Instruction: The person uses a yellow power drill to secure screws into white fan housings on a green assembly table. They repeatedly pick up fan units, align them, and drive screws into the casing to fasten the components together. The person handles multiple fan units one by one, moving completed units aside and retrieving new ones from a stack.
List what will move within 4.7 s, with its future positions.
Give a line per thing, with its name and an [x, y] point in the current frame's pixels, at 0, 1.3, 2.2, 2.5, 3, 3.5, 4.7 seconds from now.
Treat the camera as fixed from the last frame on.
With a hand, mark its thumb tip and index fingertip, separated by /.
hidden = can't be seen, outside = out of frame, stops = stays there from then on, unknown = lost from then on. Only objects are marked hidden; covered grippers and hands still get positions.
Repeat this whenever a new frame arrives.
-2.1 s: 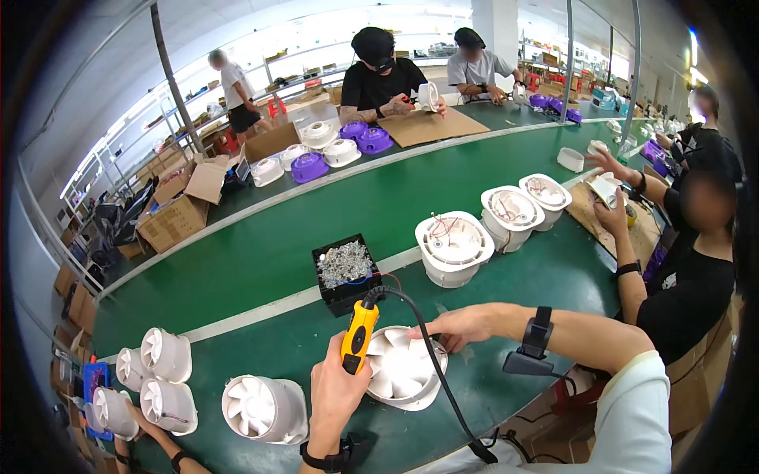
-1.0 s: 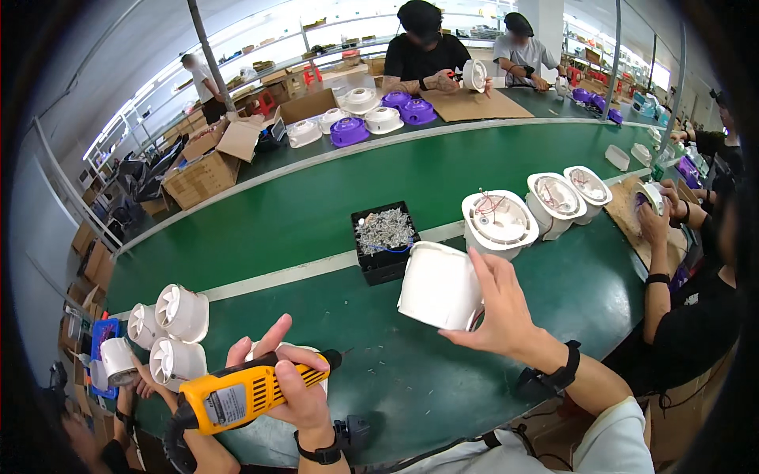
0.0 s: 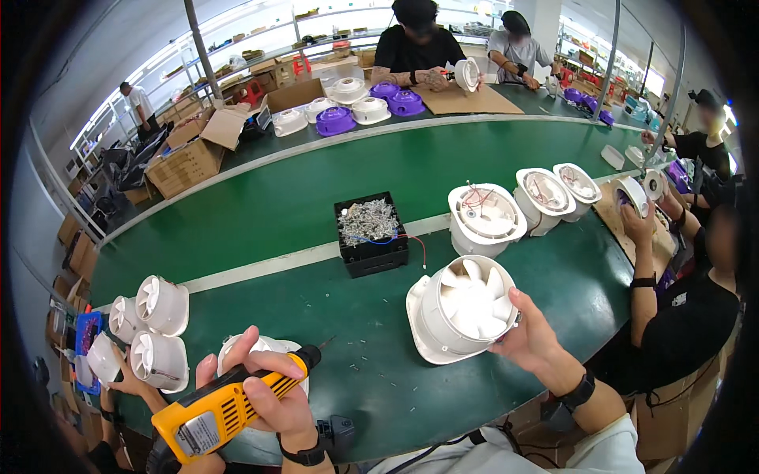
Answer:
yellow power drill: [223, 410] [234, 401] [270, 386] [275, 389] [493, 281] [539, 212] [607, 284]
white fan housing: [463, 308] [587, 262] [588, 250] [575, 283] [488, 339] [484, 342] [476, 341]
green circuit board: hidden [589, 251] [593, 240] [575, 278] [483, 343] [479, 344] [474, 343]
left hand: [243, 381]/[207, 349] [234, 382]/[198, 352] [235, 414]/[250, 357] [275, 440]/[262, 338] [515, 347]/[480, 223] [558, 247]/[530, 205] [626, 330]/[588, 275]
right hand: [514, 288]/[490, 290] [581, 295]/[593, 267] [609, 247]/[604, 242] [596, 279]/[592, 270] [508, 318]/[497, 304] [499, 321]/[489, 307] [495, 322]/[486, 308]

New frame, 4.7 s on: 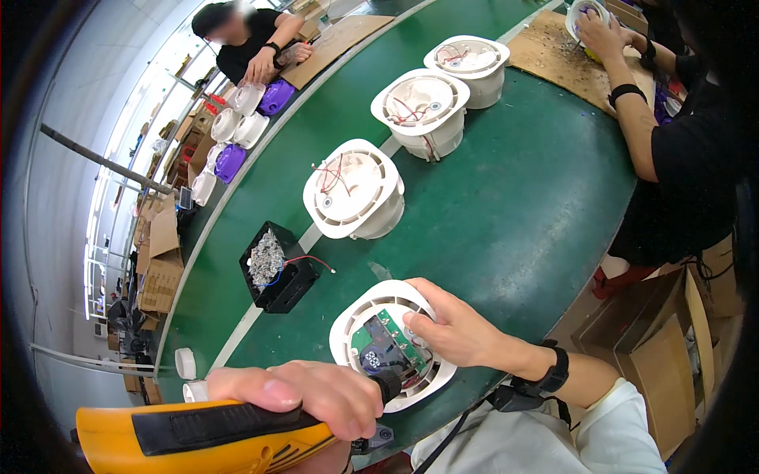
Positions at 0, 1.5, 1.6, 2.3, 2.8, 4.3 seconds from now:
yellow power drill: [219, 438] [179, 404] [178, 404] [163, 406] [169, 452] [168, 453]
green circuit board: [389, 350] [388, 349] [387, 349] [387, 351] hidden [371, 366]
left hand: outside/[270, 383] [174, 445]/[202, 353] [175, 444]/[202, 352] [161, 436]/[187, 354] outside/[166, 408] outside/[172, 411]
right hand: [405, 315]/[395, 298] [433, 367]/[435, 354] [433, 368]/[435, 354] [430, 370]/[430, 359] [341, 364]/[338, 352] [313, 340]/[306, 323]

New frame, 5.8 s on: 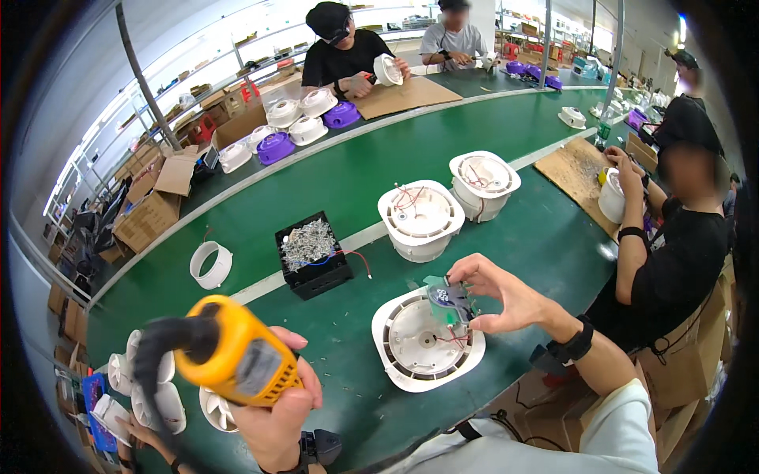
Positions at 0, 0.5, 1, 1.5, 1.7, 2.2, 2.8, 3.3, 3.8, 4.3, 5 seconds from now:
yellow power drill: [243, 355] [260, 401] [223, 411] [188, 419] [187, 415] [197, 412] [198, 406] [157, 422] outside outside outside
white fan housing: [428, 339] [428, 339] [428, 339] [428, 339] [428, 339] [428, 339] [434, 341] [529, 265] [554, 224] stops
green circuit board: [449, 301] [458, 292] [449, 311] [426, 326] [426, 326] [430, 329] [425, 327] [509, 264] [561, 215] stops
white fan housing: [223, 409] [223, 409] [223, 409] [223, 409] [223, 409] [223, 409] [223, 409] [223, 409] [223, 409] [238, 400] [349, 318]
left hand: [292, 392]/[278, 338] [306, 420]/[282, 354] [248, 441]/[238, 357] [206, 461]/[193, 373] [200, 459]/[189, 370] [193, 463]/[180, 366] [185, 456]/[173, 364] [168, 462]/[162, 381] unknown
right hand: [472, 329]/[455, 281] [475, 319]/[467, 281] [466, 342]/[470, 291] [456, 376]/[453, 362] [441, 396]/[436, 379] [455, 353]/[444, 311] [421, 413]/[388, 350] [523, 295]/[515, 245] [352, 390]/[326, 368] [271, 410]/[256, 403] [405, 345]/[396, 321]

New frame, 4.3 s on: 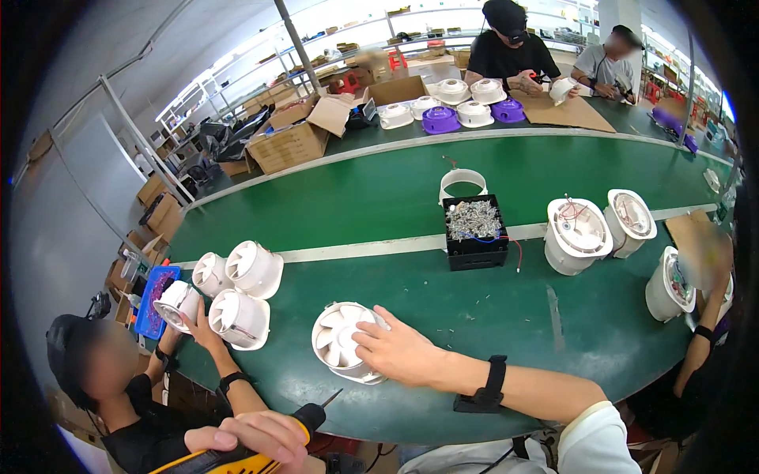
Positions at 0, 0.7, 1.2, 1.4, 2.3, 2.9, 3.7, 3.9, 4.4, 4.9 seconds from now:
yellow power drill: [237, 459] [280, 406] [353, 368] [382, 344] [465, 363] [489, 367] [398, 318] [409, 297] [452, 327] [466, 321]
white fan housing: [352, 341] [520, 298] [545, 318] [523, 329] [509, 330] [509, 332] [513, 318] [518, 315] [519, 324] [517, 324]
left hand: outside/[214, 437] [284, 434]/[302, 358] [371, 396]/[384, 323] [397, 376]/[408, 307] [472, 413]/[489, 332] [518, 395]/[508, 331] [418, 344]/[434, 277] [421, 321]/[440, 271] [465, 364]/[468, 295] [486, 360]/[480, 299]
right hand: [379, 361]/[368, 349] [543, 340]/[549, 315] [559, 357]/[565, 339] [531, 374]/[535, 353] [515, 334]/[509, 296] [514, 333]/[508, 296] [497, 349]/[505, 285] [508, 347]/[513, 281] [509, 361]/[510, 295] [507, 361]/[510, 296]

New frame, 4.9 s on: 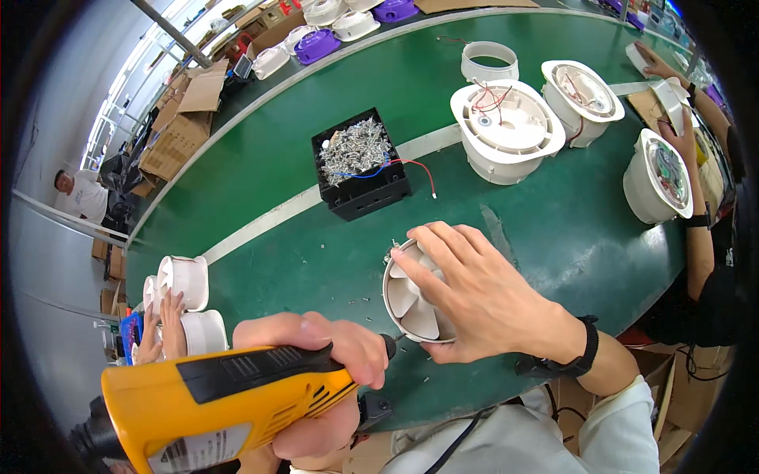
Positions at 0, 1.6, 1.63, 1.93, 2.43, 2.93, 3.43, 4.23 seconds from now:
yellow power drill: [237, 401] [213, 393] [214, 395] [214, 389] [223, 382] [190, 368] [178, 362] [211, 338]
white fan housing: [432, 292] [429, 301] [430, 301] [433, 300] [437, 298] [434, 300] [432, 313] [438, 315]
left hand: [268, 465]/[298, 324] [297, 399]/[269, 314] [300, 401]/[268, 314] [279, 410]/[267, 307] [306, 418]/[339, 325] [216, 408]/[239, 296] [186, 413]/[232, 287] [241, 386]/[293, 266]
right hand: [437, 337]/[409, 254] [447, 340]/[407, 267] [446, 341]/[407, 267] [446, 341]/[408, 268] [444, 342]/[406, 270] [426, 347]/[410, 261] [446, 361]/[410, 279] [452, 362]/[412, 287]

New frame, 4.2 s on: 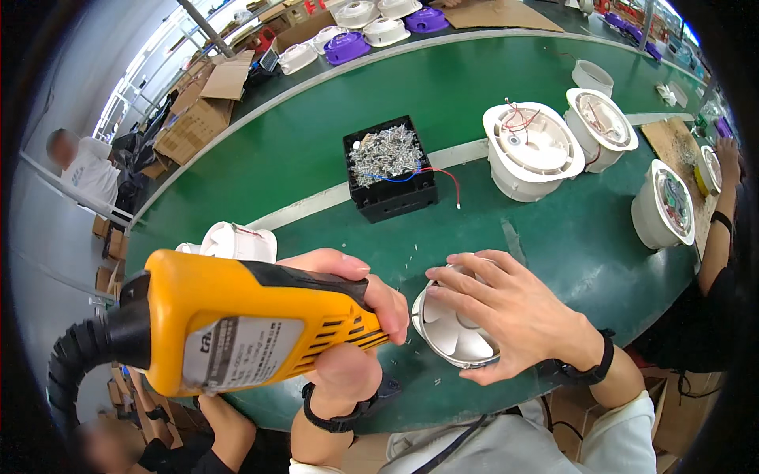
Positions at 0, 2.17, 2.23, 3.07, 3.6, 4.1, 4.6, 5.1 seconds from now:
yellow power drill: [261, 322] [425, 283] [460, 294] [257, 341] [214, 383] outside outside outside
white fan housing: [463, 318] [497, 318] [501, 321] [641, 238] [641, 210] [627, 215] stops
white fan housing: [240, 248] [240, 248] [240, 248] [240, 248] [240, 248] [240, 248] [268, 256] [314, 244]
left hand: [304, 374]/[347, 255] [438, 327]/[411, 283] [459, 329]/[436, 283] [313, 316]/[257, 269] [237, 359]/[197, 306] outside/[162, 467] [200, 471]/[177, 439] outside/[167, 437]
right hand: [470, 364]/[441, 289] [519, 285]/[524, 282] [518, 286]/[517, 286] [596, 271]/[628, 208] [597, 271]/[603, 237] [287, 344]/[252, 316] [295, 346]/[270, 313] [330, 289]/[327, 272]

